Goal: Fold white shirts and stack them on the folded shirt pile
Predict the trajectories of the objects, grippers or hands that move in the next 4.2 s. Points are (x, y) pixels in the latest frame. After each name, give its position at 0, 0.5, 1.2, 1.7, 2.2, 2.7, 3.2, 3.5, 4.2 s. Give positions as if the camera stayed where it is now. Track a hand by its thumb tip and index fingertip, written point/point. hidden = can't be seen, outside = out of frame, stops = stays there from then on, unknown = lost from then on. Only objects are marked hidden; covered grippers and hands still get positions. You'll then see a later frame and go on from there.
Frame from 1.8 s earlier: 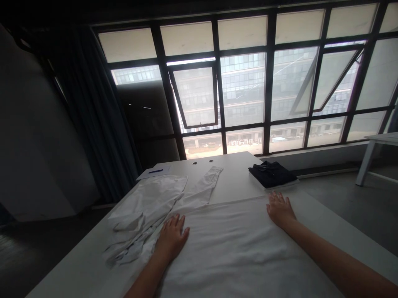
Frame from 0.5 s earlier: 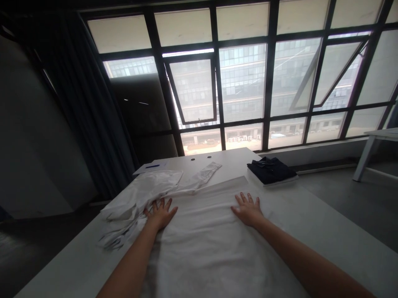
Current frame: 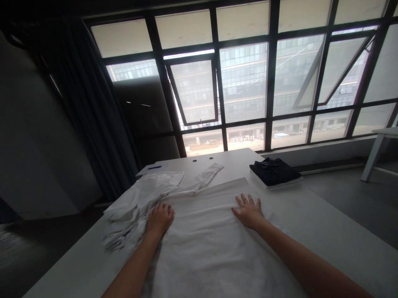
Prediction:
white long-sleeved shirt: (210, 227) (219, 228) (217, 229) (225, 230) (224, 233) (222, 233) (222, 234) (223, 234) (220, 231)
left hand: (172, 209)/(170, 207) (189, 225)/(184, 213) (190, 224)/(186, 211) (191, 239)/(189, 221) (191, 251)/(190, 233) (183, 257)/(181, 236) (175, 267)/(176, 243) (175, 268)/(175, 244) (178, 254)/(180, 240)
right hand: (233, 208)/(237, 197) (244, 204)/(248, 193) (218, 224)/(220, 207) (265, 212)/(265, 200) (189, 265)/(188, 239) (254, 249)/(250, 224) (270, 249)/(260, 227) (233, 282)/(224, 247) (260, 232)/(260, 229)

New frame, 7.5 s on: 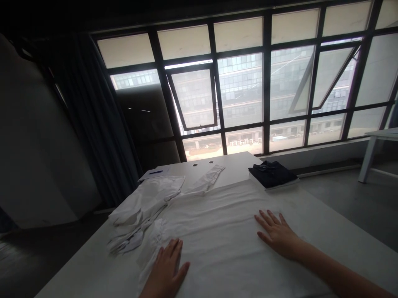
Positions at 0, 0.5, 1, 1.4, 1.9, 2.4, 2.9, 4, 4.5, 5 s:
white long-sleeved shirt: (221, 232) (222, 230) (222, 219) stops
left hand: (187, 265)/(182, 243) (189, 261)/(184, 238) (191, 236)/(187, 220) (187, 286)/(183, 270) outside/(189, 294) outside outside (203, 244)/(203, 244) (189, 241)/(192, 227) (196, 242)/(191, 247)
right hand: (258, 233)/(255, 216) (264, 239)/(261, 220) (255, 221)/(255, 207) (259, 222)/(258, 211) (259, 222)/(258, 211) (259, 221)/(258, 211) (260, 222)/(258, 211) outside (217, 230)/(220, 227) (211, 247)/(202, 236)

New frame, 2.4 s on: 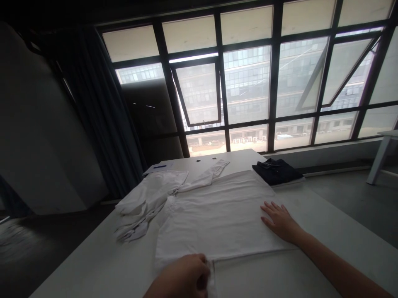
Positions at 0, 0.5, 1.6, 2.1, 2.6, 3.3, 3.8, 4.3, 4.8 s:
left hand: (200, 297)/(201, 293) (202, 297)/(215, 288) (206, 237)/(206, 237) (193, 232)/(196, 219) (200, 234)/(194, 238) (189, 237)/(181, 241) (183, 224)/(176, 226) (179, 220)/(173, 218) (181, 220)/(174, 215)
right hand: (262, 218)/(261, 207) (263, 218)/(261, 207) (205, 295)/(205, 292) (221, 224)/(223, 221) (215, 240)/(205, 229) (212, 248)/(212, 246) (212, 235)/(214, 231) (209, 236)/(208, 234) (226, 204)/(231, 209)

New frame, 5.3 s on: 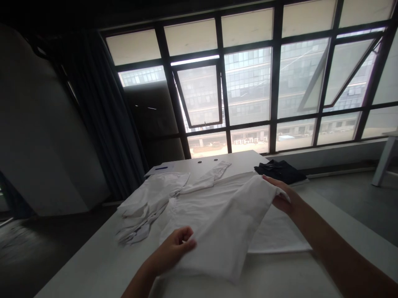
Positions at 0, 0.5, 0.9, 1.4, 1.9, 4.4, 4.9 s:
white long-sleeved shirt: (230, 219) (230, 218) (229, 219) (230, 223) (231, 239) (234, 238) (235, 237)
left hand: (197, 243)/(191, 245) (186, 224)/(185, 223) (222, 270)/(224, 254) (225, 272)/(222, 270) outside (187, 287)/(195, 271) outside/(207, 269)
right hand: (260, 178)/(258, 180) (251, 193)/(249, 191) (254, 196)/(253, 194) (245, 207)/(243, 198) (245, 194)/(239, 186) outside/(209, 277) (242, 246)/(235, 223)

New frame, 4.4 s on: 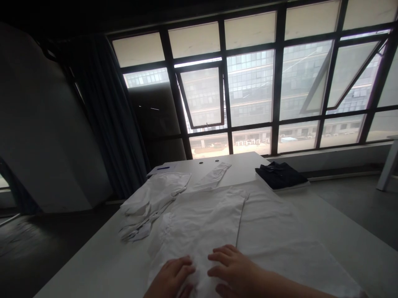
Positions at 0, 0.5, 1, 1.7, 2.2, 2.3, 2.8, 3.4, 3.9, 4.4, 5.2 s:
left hand: (187, 285)/(195, 269) outside/(206, 268) unknown
right hand: (220, 297)/(208, 276) (241, 247)/(234, 224) (255, 267)/(245, 242) (251, 198)/(252, 200) (250, 197)/(250, 197) (253, 198)/(251, 197) (240, 204)/(237, 198) (242, 205)/(240, 196) (233, 209)/(234, 199) (233, 209)/(234, 199) (218, 233)/(213, 222)

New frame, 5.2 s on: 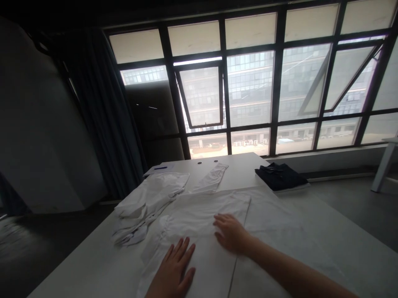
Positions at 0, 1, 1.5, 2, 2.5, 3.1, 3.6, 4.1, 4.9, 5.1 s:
white long-sleeved shirt: (231, 243) (234, 245) (234, 245) (233, 245) (233, 244) (234, 248) (233, 250) (237, 258) (243, 264) (242, 264)
left hand: (192, 269)/(196, 245) (162, 294)/(167, 273) unknown

